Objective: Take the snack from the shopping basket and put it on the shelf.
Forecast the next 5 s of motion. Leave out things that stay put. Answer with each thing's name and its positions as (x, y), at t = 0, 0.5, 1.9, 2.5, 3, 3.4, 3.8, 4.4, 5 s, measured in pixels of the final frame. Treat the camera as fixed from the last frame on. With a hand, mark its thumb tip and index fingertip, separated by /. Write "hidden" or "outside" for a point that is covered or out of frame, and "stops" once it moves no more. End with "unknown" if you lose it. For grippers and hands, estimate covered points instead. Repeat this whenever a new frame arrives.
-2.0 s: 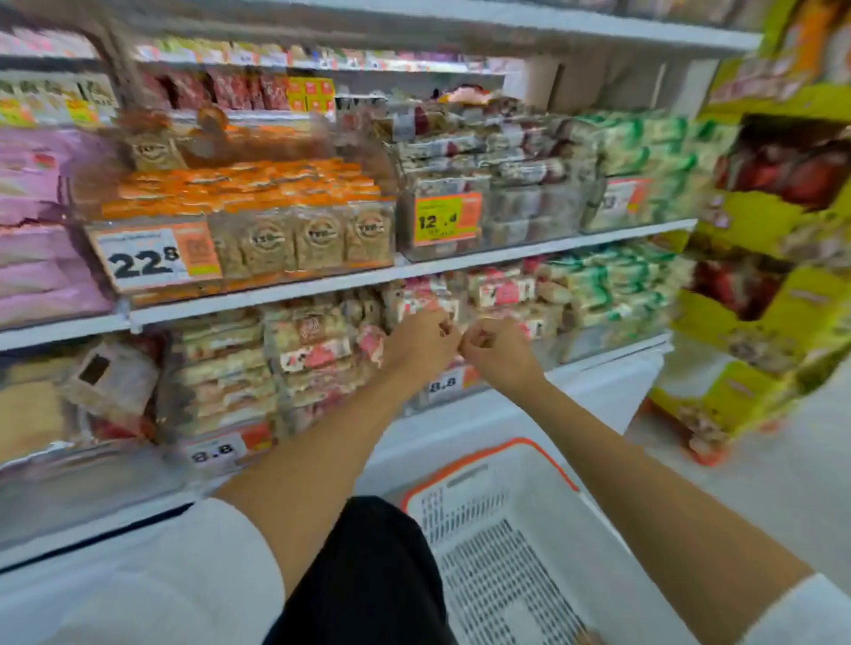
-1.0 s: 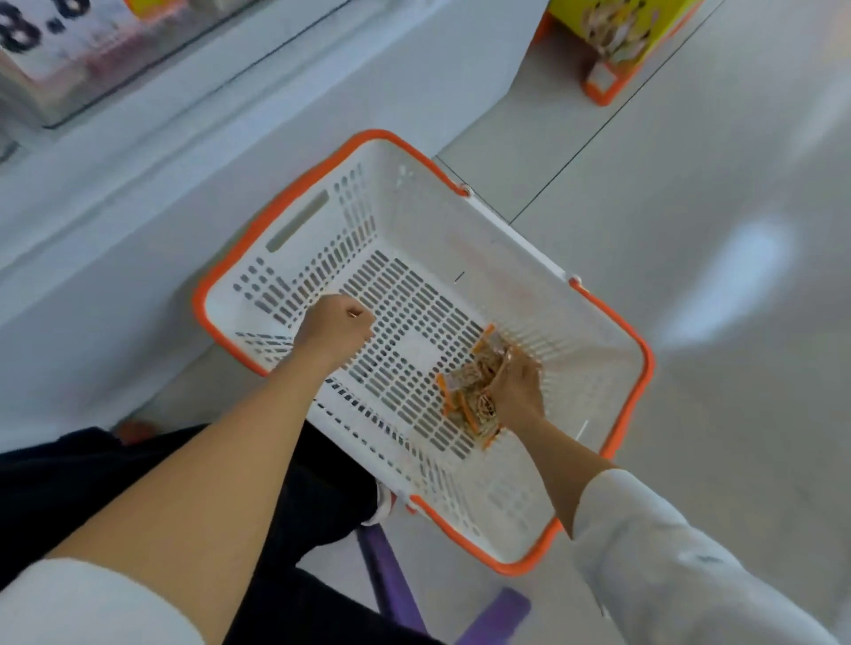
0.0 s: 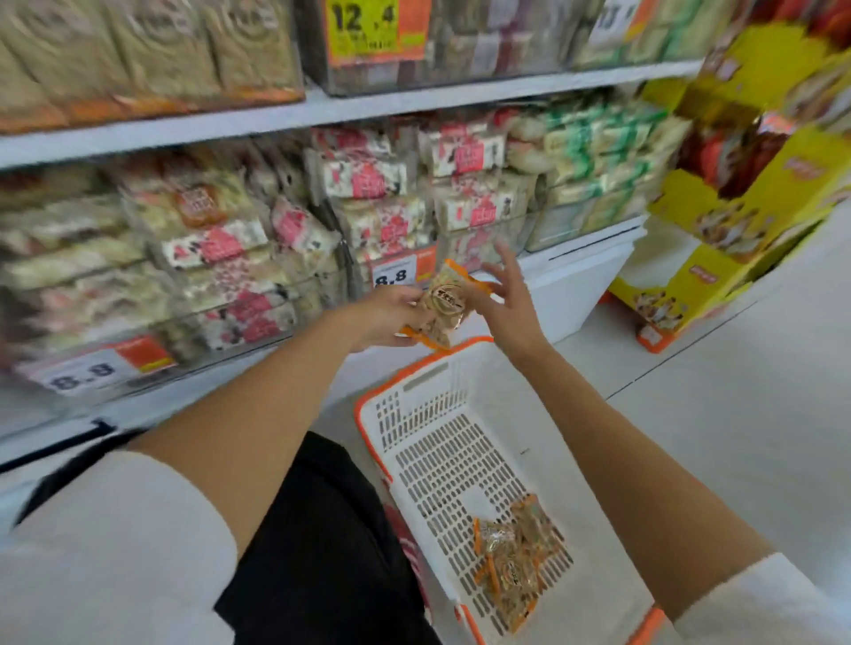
orange-edged snack packet: (445, 305) (350, 159) outside outside outside outside outside outside outside
left hand: (437, 315)/(442, 313) (333, 170)/(316, 149) outside outside outside outside outside outside (408, 278)/(396, 303)
right hand: (463, 287)/(486, 250) (372, 174)/(410, 174) outside outside outside outside outside outside (430, 290)/(440, 297)

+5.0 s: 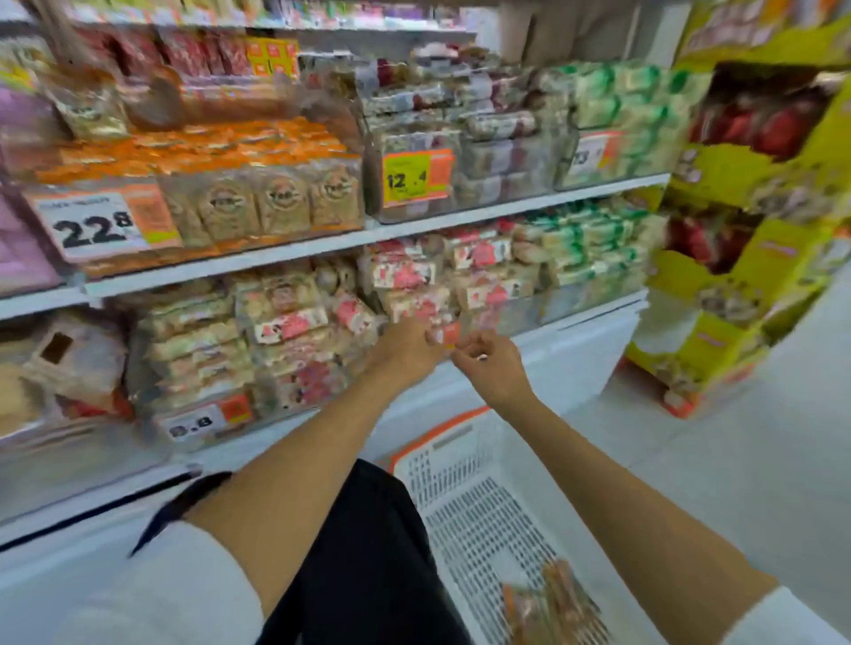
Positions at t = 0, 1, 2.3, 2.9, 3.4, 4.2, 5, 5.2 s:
orange-edged snack packet: hidden (553, 644) (314, 235) (181, 87) (93, 78) (92, 122) (82, 109) (82, 109)
left hand: (438, 350)/(429, 369) (485, 530)/(488, 538) (317, 180)/(314, 189) (138, 85)/(133, 70) (88, 87)/(68, 53) (70, 102)/(59, 93) (255, 122)/(254, 161) (352, 187)/(348, 221)
right hand: (455, 358)/(463, 363) outside/(548, 639) (324, 205)/(342, 231) (191, 74)/(212, 74) (103, 99)/(109, 60) (111, 129)/(126, 127) (286, 147)/(284, 139) (376, 218)/(379, 214)

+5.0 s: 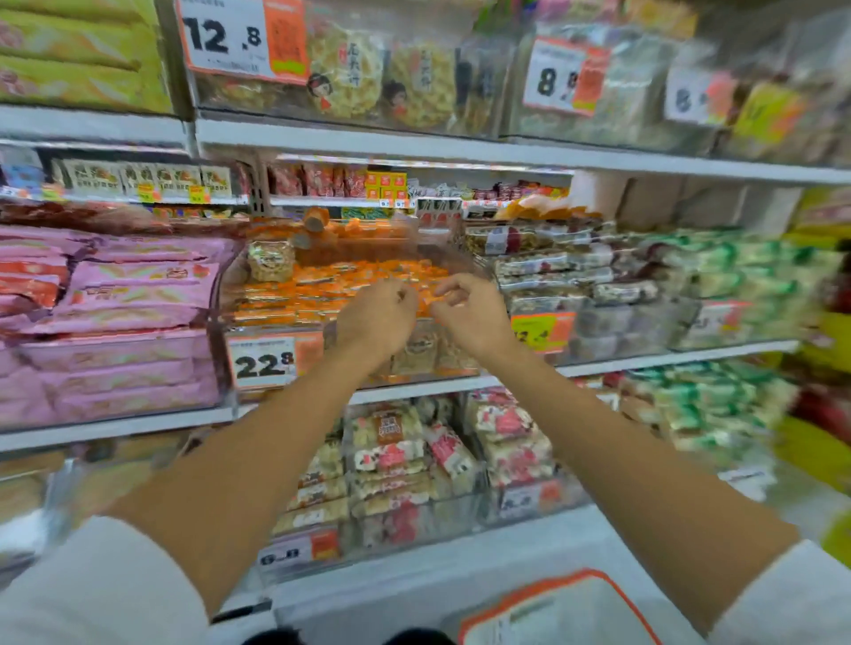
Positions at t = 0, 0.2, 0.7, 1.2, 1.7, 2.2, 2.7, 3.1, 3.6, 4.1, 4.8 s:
orange-edged snack packet: hidden hidden outside outside outside (580, 577) (454, 386) (345, 260) (268, 231) (271, 256) (269, 259)
left hand: (413, 288)/(407, 321) (490, 351)/(484, 384) (602, 611)/(596, 637) outside outside (578, 579)/(562, 574) (457, 377)/(439, 389) (351, 293)/(341, 264) (261, 217)/(255, 215) (256, 234)/(253, 232) (263, 243)/(255, 231)
right hand: (434, 309)/(434, 303) (507, 381)/(510, 377) outside/(639, 644) outside outside (605, 538)/(597, 579) (470, 403)/(469, 419) (365, 283)/(366, 294) (279, 248)/(291, 250) (282, 278)/(305, 277) (301, 255)/(307, 264)

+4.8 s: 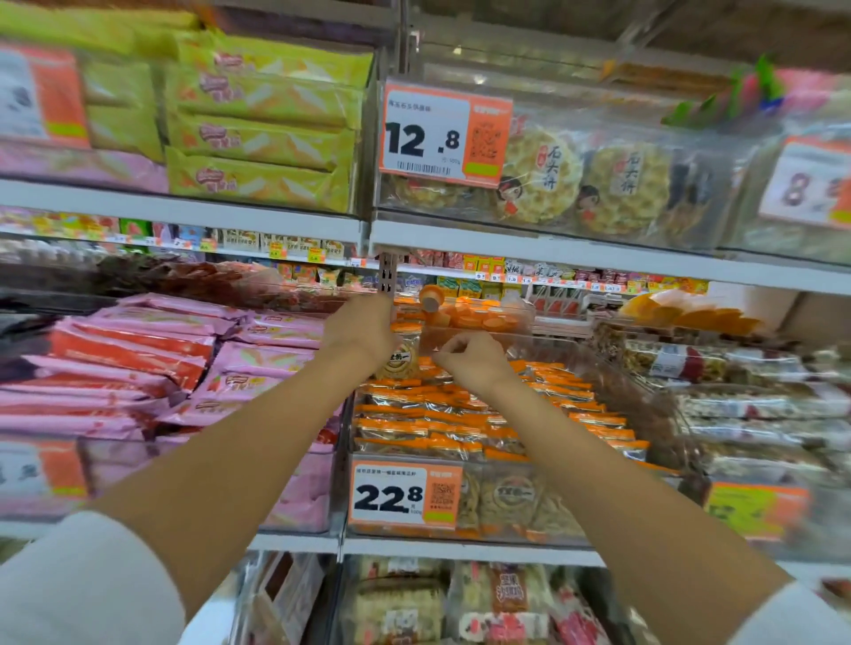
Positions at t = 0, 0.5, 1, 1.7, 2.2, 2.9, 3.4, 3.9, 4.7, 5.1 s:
left hand: (395, 333)/(389, 320) (370, 335)/(376, 328) (368, 323)/(376, 318) (369, 342)/(373, 331) (381, 322)/(383, 313) (371, 336)/(377, 325) (649, 567)/(636, 608) outside outside outside
right hand: (433, 352)/(437, 361) (422, 372)/(424, 364) (403, 370)/(425, 381) (436, 366)/(435, 365) (403, 366)/(422, 371) (446, 363)/(444, 366) (671, 587)/(667, 586) outside outside outside

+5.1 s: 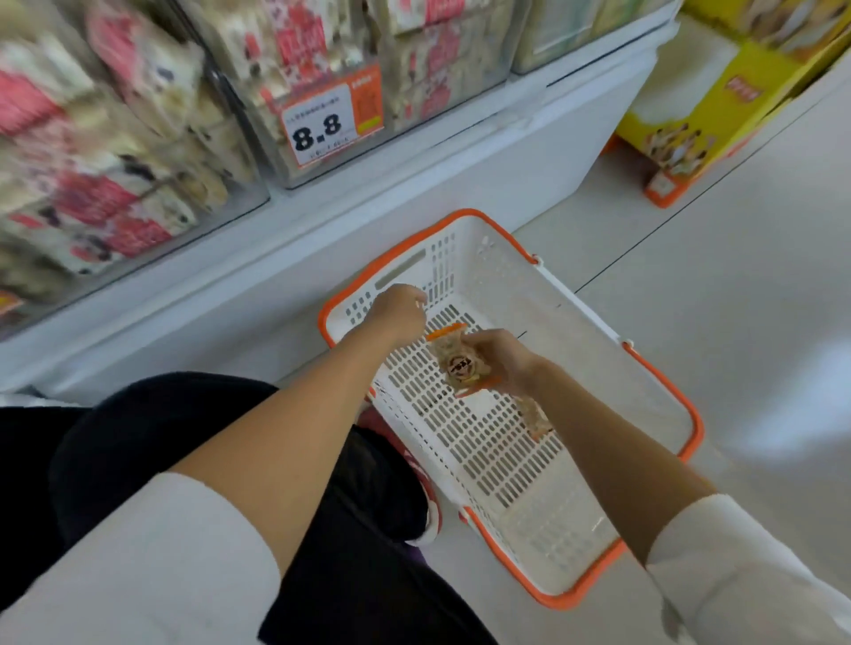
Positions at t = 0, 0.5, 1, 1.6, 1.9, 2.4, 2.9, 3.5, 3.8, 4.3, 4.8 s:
orange-edged snack packet: (457, 359) (186, 44) hidden hidden hidden hidden hidden hidden hidden hidden hidden
left hand: (417, 308)/(425, 298) outside unknown
right hand: (461, 341)/(443, 356) outside/(221, 73) unknown

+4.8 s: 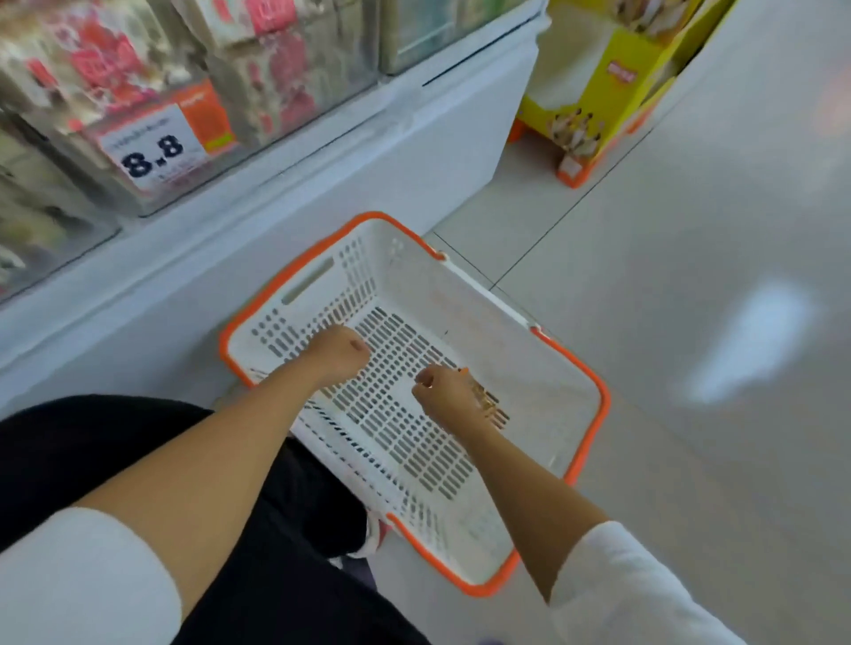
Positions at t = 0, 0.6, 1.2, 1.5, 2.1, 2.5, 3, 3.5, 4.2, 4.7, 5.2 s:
orange-edged snack packet: (476, 394) (448, 400) (306, 277) (2, 63) hidden hidden hidden hidden hidden hidden hidden
left hand: (364, 353)/(361, 366) (366, 357)/(370, 360) (278, 253)/(288, 255) outside unknown
right hand: (421, 385)/(422, 383) (452, 441)/(448, 397) (310, 240)/(315, 262) outside/(105, 50) unknown

